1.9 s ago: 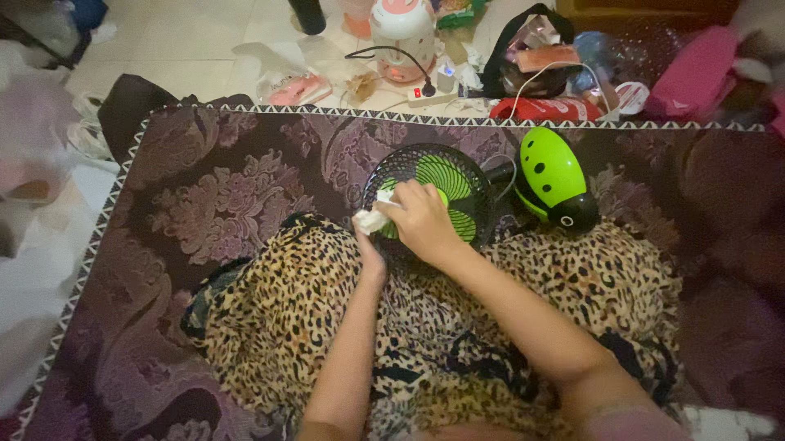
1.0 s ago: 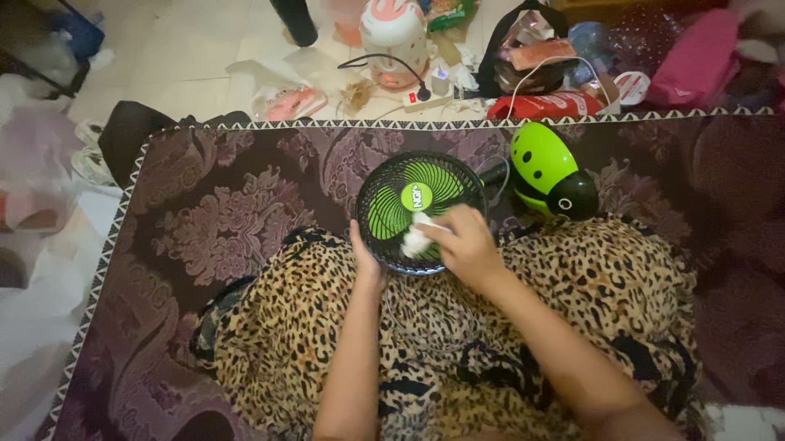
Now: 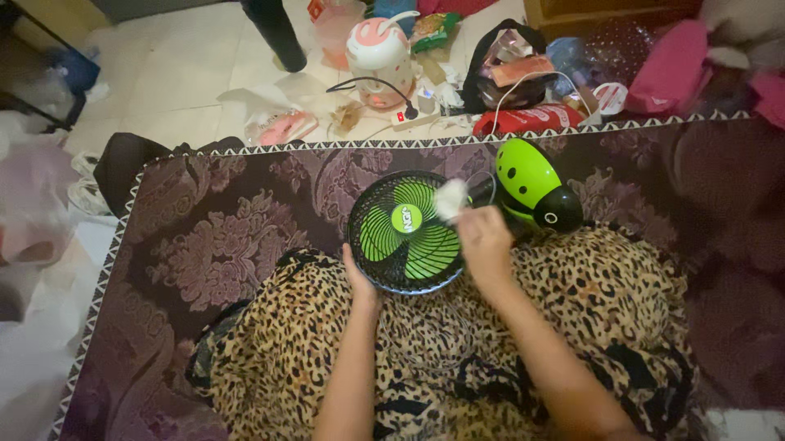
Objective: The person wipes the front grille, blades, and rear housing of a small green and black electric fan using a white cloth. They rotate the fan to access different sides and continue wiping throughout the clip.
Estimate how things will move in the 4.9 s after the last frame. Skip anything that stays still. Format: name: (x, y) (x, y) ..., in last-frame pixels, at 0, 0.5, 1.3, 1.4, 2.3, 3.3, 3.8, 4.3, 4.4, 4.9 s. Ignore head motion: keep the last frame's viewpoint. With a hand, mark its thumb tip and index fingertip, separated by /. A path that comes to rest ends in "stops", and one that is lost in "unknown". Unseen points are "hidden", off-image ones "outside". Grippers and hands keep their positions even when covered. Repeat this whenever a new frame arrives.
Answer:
green and black electric fan: (449, 225) (457, 228) (445, 230) (440, 234) (439, 244) (448, 232) (456, 226) (461, 226) (464, 224) (458, 222)
white cloth: (450, 198) (461, 174) (414, 229) (428, 208) (374, 191) (399, 240) (320, 266) (326, 283) (325, 283) (352, 285)
left hand: (344, 244)/(371, 231) (352, 255)/(370, 242) (340, 272)/(356, 238) (345, 272)/(357, 237) (327, 265)/(361, 241) (345, 257)/(371, 245) (341, 268)/(359, 246) (354, 260)/(377, 245) (353, 262)/(375, 246) (350, 247)/(386, 247)
right hand: (457, 222)/(461, 215) (471, 189)/(472, 183) (429, 246)/(427, 238) (439, 221)/(439, 211) (400, 200)/(388, 193) (416, 253)/(402, 241) (348, 287)/(332, 266) (352, 316)/(338, 271) (346, 326)/(333, 282) (378, 309)/(370, 279)

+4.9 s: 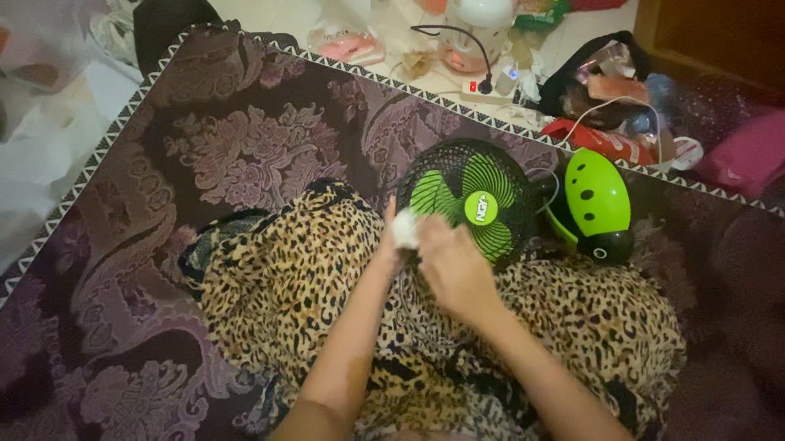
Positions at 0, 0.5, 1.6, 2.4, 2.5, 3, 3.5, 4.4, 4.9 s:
green and black electric fan: (510, 206) (511, 205) (507, 207) (506, 200) (504, 196) (500, 189) stops
white cloth: (406, 229) (487, 178) (508, 194) (467, 150) (429, 161) (490, 145) (455, 178) (498, 149) (410, 194)
left hand: (392, 192)/(426, 206) (390, 195)/(423, 191) (384, 200)/(410, 195) (386, 187)/(417, 181) (385, 187)/(417, 184) (383, 182)/(415, 175) (378, 164)/(420, 159) (365, 168)/(432, 163) (371, 172)/(426, 169)
right hand: (424, 262)/(426, 230) (484, 215)/(483, 193) (505, 224)/(507, 205) (483, 177)/(478, 154) (447, 200)/(447, 168) (512, 171)/(501, 144) (483, 186)/(470, 173) (517, 173)/(517, 151) (433, 202)/(421, 186)

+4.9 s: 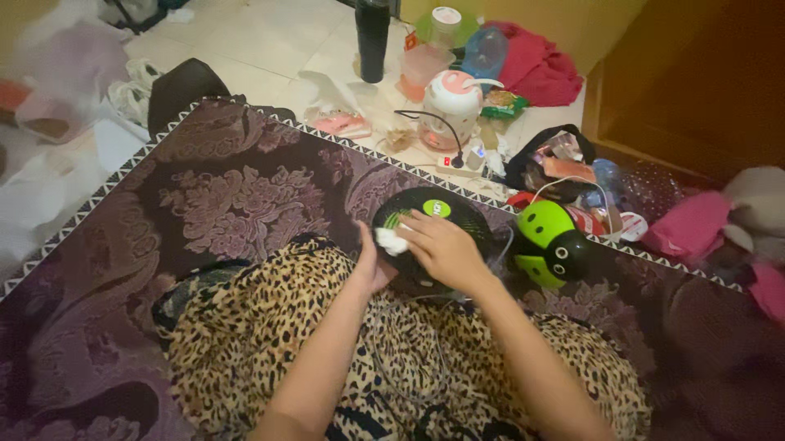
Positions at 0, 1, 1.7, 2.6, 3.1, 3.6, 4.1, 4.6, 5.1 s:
green and black electric fan: (472, 240) (480, 252) (481, 261) stops
white cloth: (391, 240) (445, 243) (418, 189) (462, 191) (477, 208) (441, 205) (453, 204) (424, 271) (476, 203)
left hand: (358, 222)/(407, 223) (373, 223)/(411, 226) (365, 222)/(409, 227) (363, 221)/(410, 229) (362, 221)/(409, 230) (363, 222)/(410, 230) (369, 221)/(410, 225) (367, 224)/(407, 247) (380, 220)/(407, 222)
right hand: (411, 248)/(402, 233) (464, 260)/(456, 239) (433, 192)/(430, 187) (476, 204)/(477, 198) (484, 238)/(479, 219) (444, 254)/(450, 222) (455, 246)/(458, 216) (400, 318)/(408, 278) (452, 243)/(470, 213)

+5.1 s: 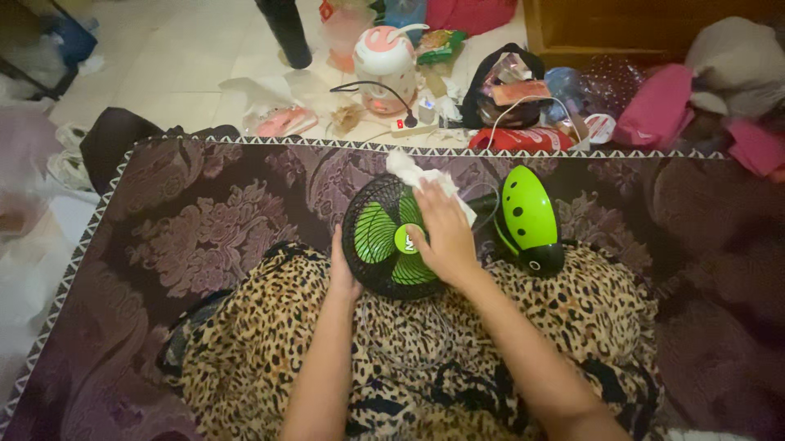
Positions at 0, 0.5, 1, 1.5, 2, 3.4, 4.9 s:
green and black electric fan: (449, 230) (449, 231) (448, 232) (453, 237) (454, 220) (541, 189) (424, 230)
white cloth: (423, 179) (481, 215) (480, 215) (539, 193) (550, 179) (597, 168) (492, 178)
left hand: (338, 225)/(368, 217) (338, 227)/(365, 220) (338, 229)/(364, 224) (363, 235)/(361, 220) (401, 332)/(451, 305) (540, 212)/(551, 148) (387, 187)/(375, 152)
right hand: (412, 228)/(421, 191) (473, 241)/(470, 232) (479, 239)/(473, 232) (518, 221)/(556, 211) (522, 213)/(543, 194) (569, 217)/(599, 198) (494, 206)/(490, 189)

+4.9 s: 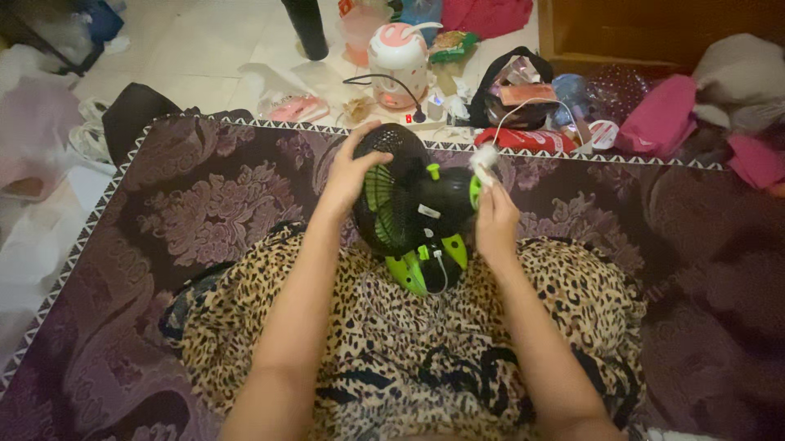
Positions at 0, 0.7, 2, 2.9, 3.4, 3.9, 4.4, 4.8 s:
green and black electric fan: (417, 206) (404, 217) (388, 221) (384, 220) (385, 215) (394, 215) stops
white cloth: (485, 163) (425, 149) (461, 212) (412, 208) (370, 215) (383, 192) (386, 194) (386, 202)
left hand: (385, 162)/(378, 130) (360, 171)/(361, 146) (315, 192)/(320, 173) (314, 189)/(320, 171) (312, 191)/(316, 175) (332, 201)/(320, 183) (330, 207)/(315, 194) (330, 207)/(315, 196)
right hand: (484, 189)/(483, 174) (427, 202)/(421, 181) (456, 202)/(458, 198) (419, 205)/(410, 198) (378, 222)/(369, 216) (389, 210)/(384, 200) (391, 206)/(394, 185) (400, 211)/(389, 198)

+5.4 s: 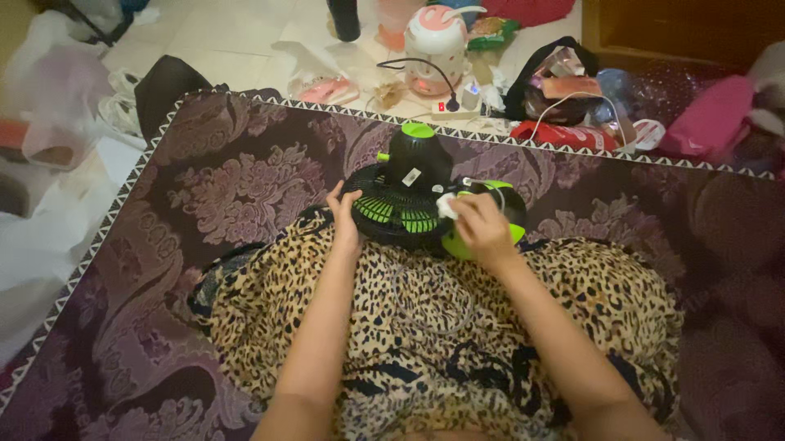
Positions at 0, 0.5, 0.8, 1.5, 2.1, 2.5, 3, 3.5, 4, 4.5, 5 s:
green and black electric fan: (427, 198) (429, 199) (428, 199) (430, 199) (426, 201) (425, 199) (427, 201) (431, 207) (431, 205) (432, 213) (433, 218)
white cloth: (449, 205) (478, 193) (467, 198) (460, 216) (527, 199) (460, 228) (484, 204) (485, 200) (501, 214) hidden hidden
left hand: (357, 195)/(341, 184) (352, 193)/(340, 185) (351, 193)/(338, 184) (353, 197)/(341, 187) (349, 194)/(337, 184) (349, 193)/(338, 182) (354, 195)/(341, 179) (358, 197)/(348, 177) (359, 195)/(348, 178) (359, 199)/(352, 173) (364, 200)/(354, 173)
right hand: (459, 217)/(453, 202) (482, 207)/(481, 192) (476, 204)/(470, 193) (469, 214)/(464, 205) (541, 203)/(548, 194) (473, 234)/(468, 217) (490, 219)/(487, 198) (484, 226)/(490, 204) (492, 233)/(505, 224) (474, 245)/(478, 219) (476, 251)/(479, 222)

